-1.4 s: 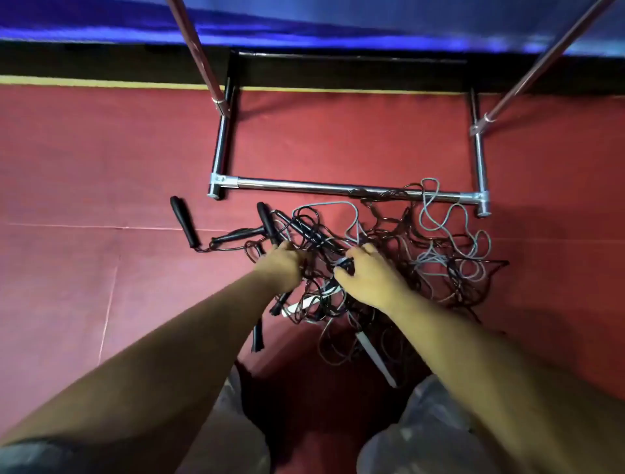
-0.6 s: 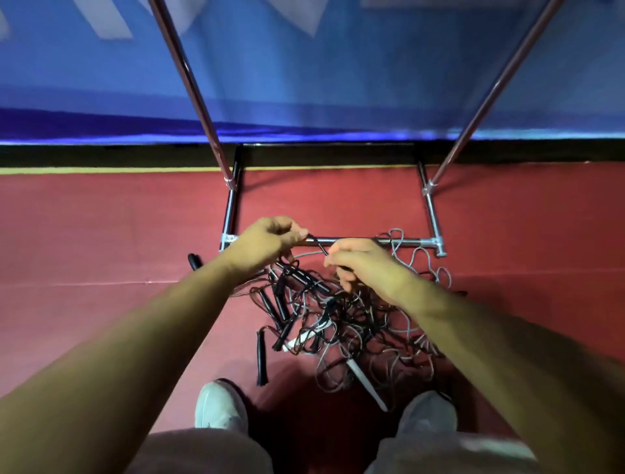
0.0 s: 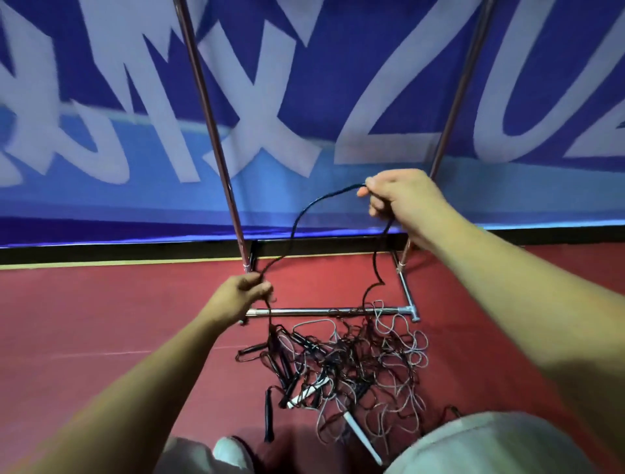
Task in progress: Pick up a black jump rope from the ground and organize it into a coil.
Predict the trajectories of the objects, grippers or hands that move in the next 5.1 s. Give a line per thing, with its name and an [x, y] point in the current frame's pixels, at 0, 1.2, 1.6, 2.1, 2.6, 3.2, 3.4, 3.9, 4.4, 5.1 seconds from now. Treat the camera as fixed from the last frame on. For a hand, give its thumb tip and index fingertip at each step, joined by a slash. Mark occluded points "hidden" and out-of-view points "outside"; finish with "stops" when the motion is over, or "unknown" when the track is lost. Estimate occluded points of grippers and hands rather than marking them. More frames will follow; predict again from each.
black jump rope: [305, 210] [300, 238] [290, 242] [267, 266] [246, 241] [223, 223] [211, 233] [294, 260] [211, 238] [262, 237]
left hand: [269, 287]/[269, 294] [278, 289]/[277, 292] [280, 293]/[280, 285] [257, 237]/[263, 241] [263, 245]/[259, 244] [242, 218]/[229, 229] [228, 240]/[228, 242] [310, 271]/[300, 282] [229, 244]/[227, 245] [278, 242]/[275, 253]
right hand: [366, 180]/[360, 196] [355, 165]/[350, 183] [400, 180]/[388, 195] [344, 283]/[344, 300] [336, 292]/[339, 301] [365, 296]/[372, 304] [365, 272]/[366, 274] [317, 284]/[320, 286] [358, 285]/[360, 288] [332, 290]/[339, 299]

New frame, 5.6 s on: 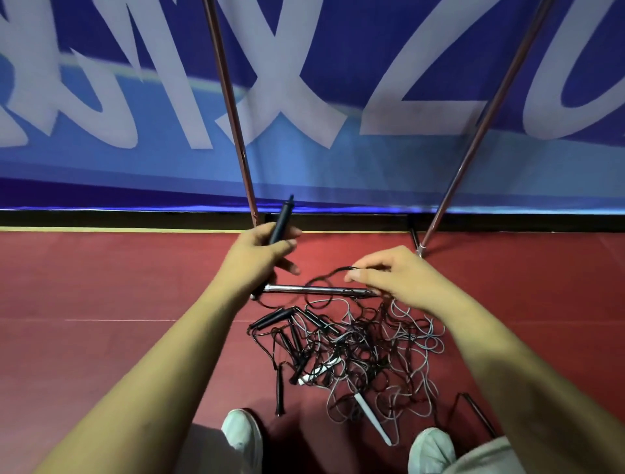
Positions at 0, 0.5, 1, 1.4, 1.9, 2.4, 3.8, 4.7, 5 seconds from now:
black jump rope: [278, 230] [237, 219] [313, 249] [243, 207] [287, 228] [273, 220] [261, 225] [251, 227] [322, 260]
left hand: [293, 243]/[298, 234] [251, 201]/[246, 212] [327, 254]/[329, 267] [266, 204]/[253, 215] [300, 239]/[303, 219] [294, 224]/[288, 230] [274, 235]/[279, 228] [263, 234]/[266, 229] [337, 270]/[335, 280]
right hand: [348, 274]/[344, 280] [391, 308]/[405, 317] [330, 280]/[331, 288] [381, 292]/[393, 297] [340, 278]/[335, 275] [355, 291]/[363, 299] [351, 268]/[352, 272] [363, 270]/[359, 279] [341, 272]/[339, 281]

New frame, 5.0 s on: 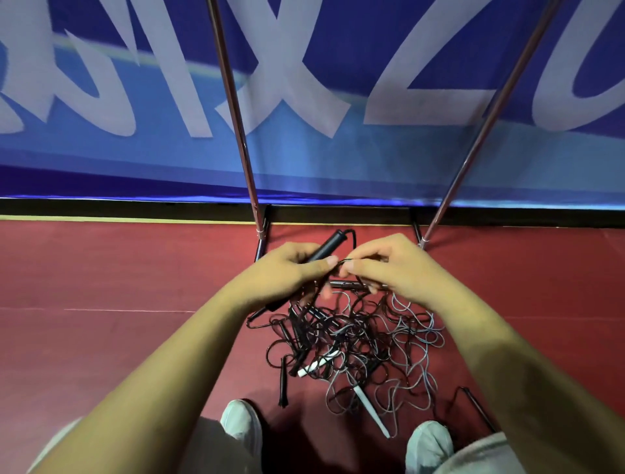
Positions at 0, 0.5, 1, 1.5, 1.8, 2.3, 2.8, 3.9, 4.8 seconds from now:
black jump rope: [323, 252] [252, 214] [324, 256] [242, 210] [300, 244] [277, 216] [346, 286] [337, 294] [363, 275]
left hand: [339, 263]/[336, 273] [268, 219]/[272, 222] [342, 271]/[329, 279] [257, 215]/[261, 216] [319, 253]/[323, 251] [296, 220]/[293, 229] [335, 269]/[349, 275] [356, 276]/[383, 290] [364, 306]/[380, 288]
right hand: [343, 264]/[340, 274] [358, 266]/[361, 281] [342, 277]/[349, 290] [367, 282]/[377, 293] [342, 297]/[362, 304] [357, 288]/[368, 295] [354, 256]/[362, 260] [372, 252]/[373, 257] [391, 222]/[395, 226]

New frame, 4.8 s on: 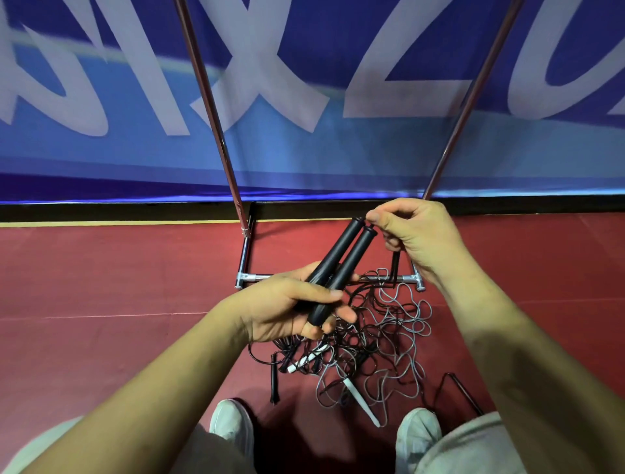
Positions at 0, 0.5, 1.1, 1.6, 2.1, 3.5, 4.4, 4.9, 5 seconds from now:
black jump rope: [340, 269] [269, 203] [231, 203] [239, 208] [261, 215] [302, 257] [305, 216] [234, 203] [234, 204]
left hand: [341, 301]/[357, 281] [295, 227]/[294, 207] [255, 205]/[258, 203] [252, 203]/[273, 205] [282, 214]/[284, 216] [312, 274]/[291, 288] [305, 228]/[309, 240] [235, 196]/[242, 202] [234, 196]/[237, 191]
right hand: [366, 214]/[370, 218] [337, 244]/[338, 260] [319, 253]/[308, 268] [291, 282]/[281, 299] [294, 293]/[291, 313] [346, 240]/[353, 239] [342, 250]/[341, 256] [338, 258]/[343, 267] [344, 259]/[351, 263]

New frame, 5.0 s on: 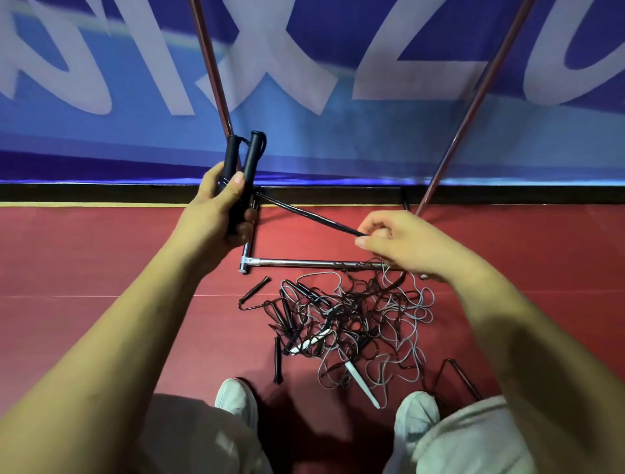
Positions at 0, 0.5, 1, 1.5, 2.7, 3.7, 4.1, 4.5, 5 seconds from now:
black jump rope: [243, 183] [261, 211] [313, 264] [331, 290] [284, 205] [329, 287] [310, 220] [290, 209] [273, 215]
left hand: [244, 174]/[246, 169] [267, 222]/[252, 206] [316, 284]/[293, 270] [318, 305]/[324, 295] [285, 215]/[284, 210] [336, 311]/[343, 291] [311, 225]/[320, 184] [289, 210]/[294, 211] [285, 228]/[269, 219]
right hand: [353, 241]/[360, 246] [340, 226]/[344, 237] [334, 233]/[338, 243] [363, 212]/[368, 219] [346, 233]/[349, 247] [335, 257]/[346, 247] [340, 233]/[339, 254] [342, 244]/[347, 251] [331, 254]/[341, 259]

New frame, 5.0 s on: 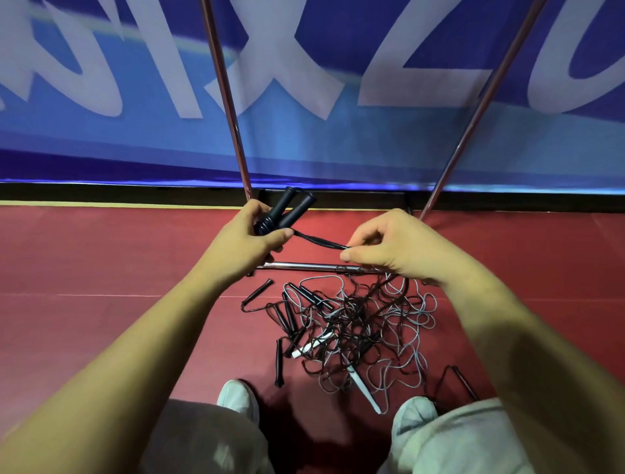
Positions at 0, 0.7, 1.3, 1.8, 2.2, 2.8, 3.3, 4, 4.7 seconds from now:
black jump rope: [280, 217] [326, 290] [309, 246] [305, 236] [289, 218] [265, 226] [319, 288] [315, 247] [277, 222]
left hand: [291, 230]/[275, 221] [335, 311]/[337, 309] [313, 236]/[323, 249] [304, 221]/[320, 222] [297, 221]/[293, 220] [260, 239]/[249, 223] [324, 308]/[300, 299] [325, 244]/[322, 232] [287, 232]/[270, 224]
right hand: [337, 255]/[346, 261] [333, 245]/[343, 246] [334, 245]/[330, 242] [345, 235]/[346, 248] [345, 242]/[348, 251] [325, 260]/[320, 271] [327, 253]/[338, 257] [341, 249]/[347, 259] [334, 250]/[336, 259]

